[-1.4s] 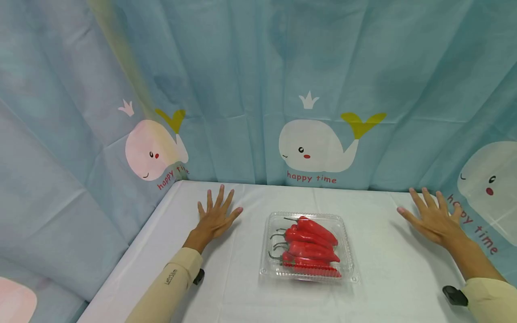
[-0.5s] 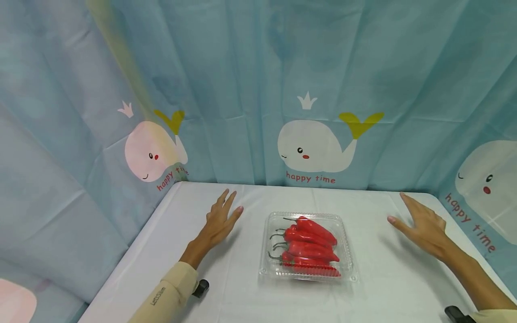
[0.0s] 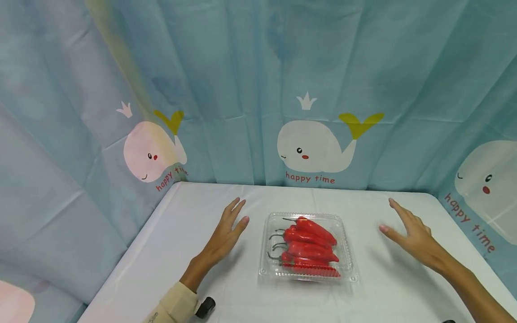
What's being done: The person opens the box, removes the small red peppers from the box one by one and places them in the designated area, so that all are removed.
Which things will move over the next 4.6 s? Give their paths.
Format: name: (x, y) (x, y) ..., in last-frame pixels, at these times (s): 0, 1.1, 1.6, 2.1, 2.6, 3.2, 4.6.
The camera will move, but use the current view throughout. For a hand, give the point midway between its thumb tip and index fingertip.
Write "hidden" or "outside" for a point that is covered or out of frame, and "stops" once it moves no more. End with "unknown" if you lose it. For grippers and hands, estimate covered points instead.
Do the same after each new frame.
left hand: (241, 210) (257, 243) (260, 253) (259, 256) (257, 258) stops
right hand: (384, 213) (360, 246) (351, 256) (347, 262) stops

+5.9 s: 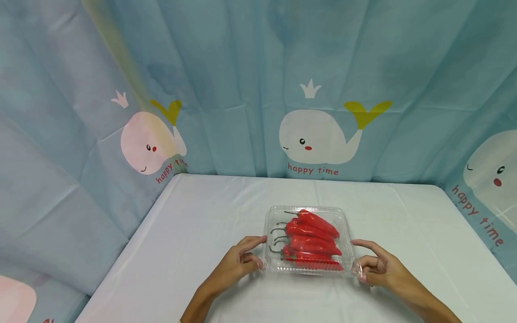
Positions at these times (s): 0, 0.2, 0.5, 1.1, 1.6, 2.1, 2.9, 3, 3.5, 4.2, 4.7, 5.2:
clear plastic clamshell box: (309, 240) (308, 240) (308, 240) (308, 239) (309, 239) (308, 239) (308, 236) (309, 236) (310, 231) (308, 224) stops
left hand: (259, 251) (258, 252) (258, 252) (257, 249) (255, 246) (259, 249) (262, 238) stops
right hand: (352, 260) (351, 260) (351, 260) (352, 258) (354, 256) (354, 252) (356, 234) (356, 231) (352, 219) (345, 204) stops

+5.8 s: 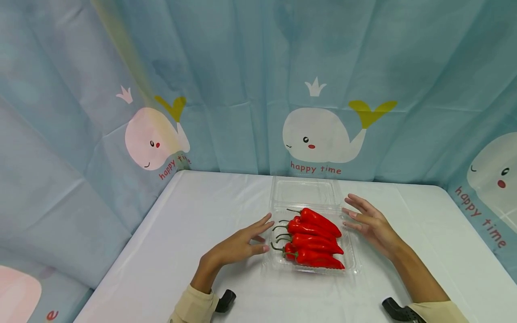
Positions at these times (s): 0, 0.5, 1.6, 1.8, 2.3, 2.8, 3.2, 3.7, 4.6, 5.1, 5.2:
right hand: (348, 205) (351, 206) (336, 224) (334, 229) (329, 242) (324, 248) (319, 251) (315, 251) (312, 253) stops

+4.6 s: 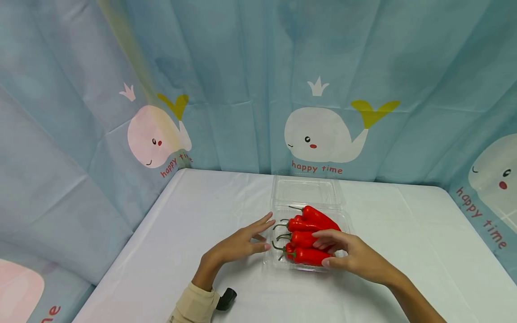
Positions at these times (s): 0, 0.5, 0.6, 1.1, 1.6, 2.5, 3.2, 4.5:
small red pepper: (315, 257) (315, 257) (315, 257) (315, 257) (316, 258) (317, 246) (326, 237) (352, 212)
right hand: (313, 252) (312, 254) (312, 254) (310, 258) (310, 259) (317, 247) (324, 236) (353, 208)

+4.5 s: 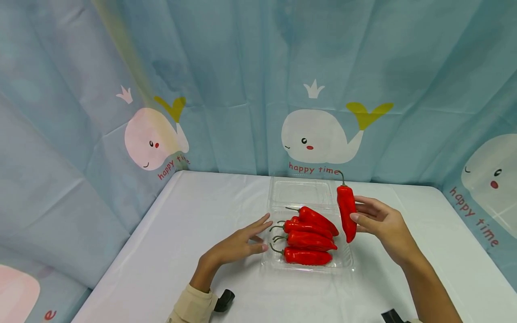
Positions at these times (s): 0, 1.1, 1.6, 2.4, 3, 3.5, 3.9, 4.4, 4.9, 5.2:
small red pepper: (347, 212) (361, 209) (363, 213) (362, 219) stops
right hand: (349, 208) (364, 207) (364, 211) (363, 219) (365, 221) (369, 219) (374, 212) (362, 207) (351, 211) (343, 215)

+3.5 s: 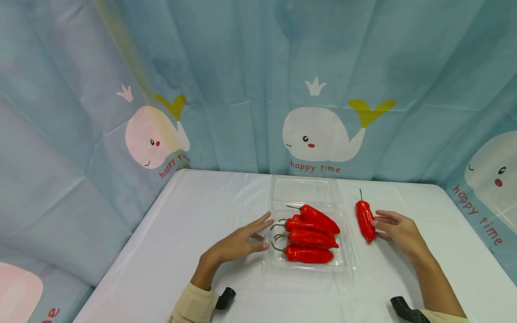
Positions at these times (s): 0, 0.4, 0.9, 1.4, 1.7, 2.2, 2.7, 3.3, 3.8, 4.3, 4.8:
right hand: (371, 218) (376, 211) (364, 206) (353, 209) (344, 214) (332, 222) (323, 229) (316, 234) (312, 239) (311, 240) (310, 242)

